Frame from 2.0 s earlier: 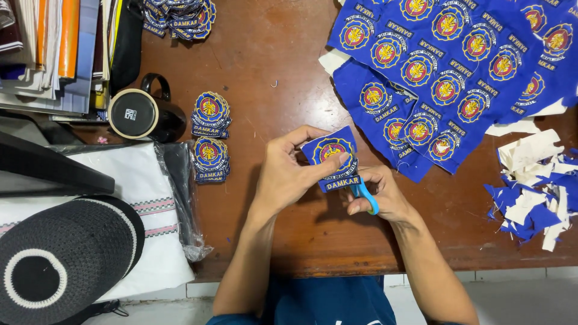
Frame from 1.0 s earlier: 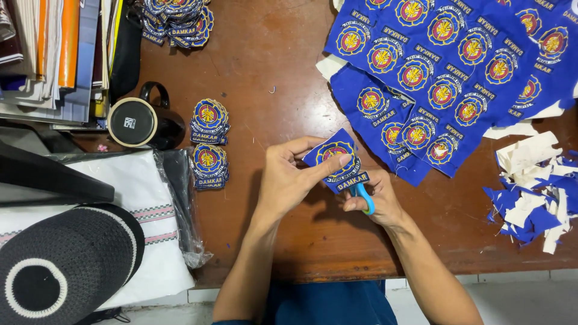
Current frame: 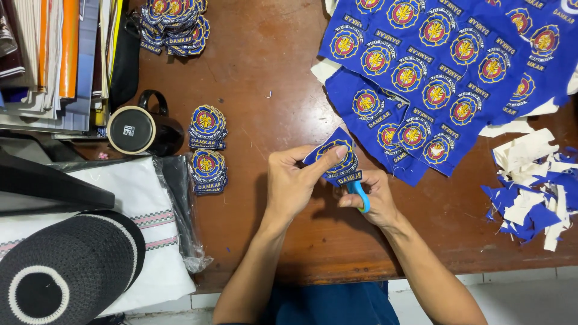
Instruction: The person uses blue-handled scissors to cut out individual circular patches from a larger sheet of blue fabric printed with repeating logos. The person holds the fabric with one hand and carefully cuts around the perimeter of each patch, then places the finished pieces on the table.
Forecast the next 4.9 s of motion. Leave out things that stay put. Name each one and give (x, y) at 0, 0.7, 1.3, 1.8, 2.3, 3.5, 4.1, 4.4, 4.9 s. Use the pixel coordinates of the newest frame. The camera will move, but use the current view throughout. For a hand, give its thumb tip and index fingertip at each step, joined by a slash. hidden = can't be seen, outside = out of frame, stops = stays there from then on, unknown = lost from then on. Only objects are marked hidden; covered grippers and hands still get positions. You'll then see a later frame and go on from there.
blue fabric piece with DAMKAR logo: (336, 158) (337, 160) (338, 158) (337, 159) (336, 160) (329, 165) (325, 168) (325, 169) (321, 172)
left hand: (342, 155)/(337, 156) (347, 154)/(340, 155) (345, 155)/(340, 154) (349, 156)/(342, 155) (345, 156)/(339, 151) (341, 162)/(334, 158) (334, 166)/(328, 163) stops
right hand: (337, 201)/(347, 200) (336, 202)/(346, 200) (335, 200)/(341, 195) (334, 202)/(342, 198) (329, 200)/(332, 189) (324, 203)/(333, 195) (324, 208)/(331, 197) (327, 207)/(337, 200) (330, 214)/(352, 207)

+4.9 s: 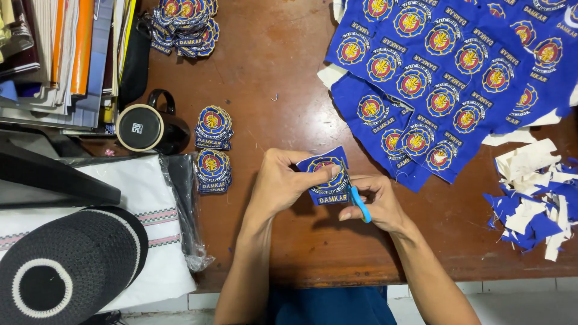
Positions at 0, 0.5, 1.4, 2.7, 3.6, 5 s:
blue fabric piece with DAMKAR logo: (326, 175) (322, 178) (324, 178) (330, 176) (332, 175) (338, 171)
right hand: (334, 217)/(356, 211) (334, 219)/(356, 215) (334, 218)/(355, 216) (339, 214)/(341, 204) (335, 211)/(344, 205) (344, 208)/(339, 193)

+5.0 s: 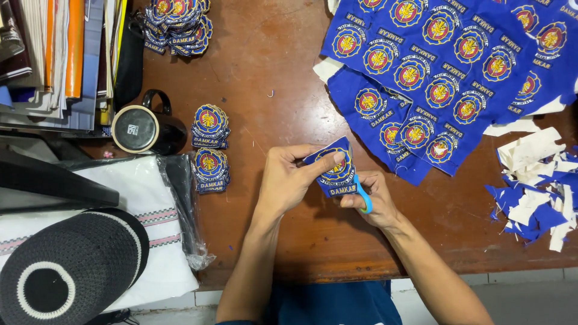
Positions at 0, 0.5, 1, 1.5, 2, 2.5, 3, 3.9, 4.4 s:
blue fabric piece with DAMKAR logo: (332, 166) (336, 165) (338, 165) (339, 167) (339, 168) (341, 166) (340, 165) (328, 154) (325, 149)
left hand: (343, 160)/(336, 156) (350, 157)/(343, 151) (349, 156)/(344, 149) (350, 160)/(342, 153) (352, 159)/(345, 154) (352, 157)/(345, 150) (353, 156)/(346, 148) (349, 151)/(342, 145) (340, 156)/(332, 144)
right hand: (342, 203)/(336, 188) (343, 201)/(337, 185) (343, 200)/(338, 185) (342, 202)/(339, 187) (339, 201)/(341, 193) (340, 197)/(341, 190) (339, 195)/(342, 190) (329, 186)/(344, 191) (324, 193)/(335, 191)

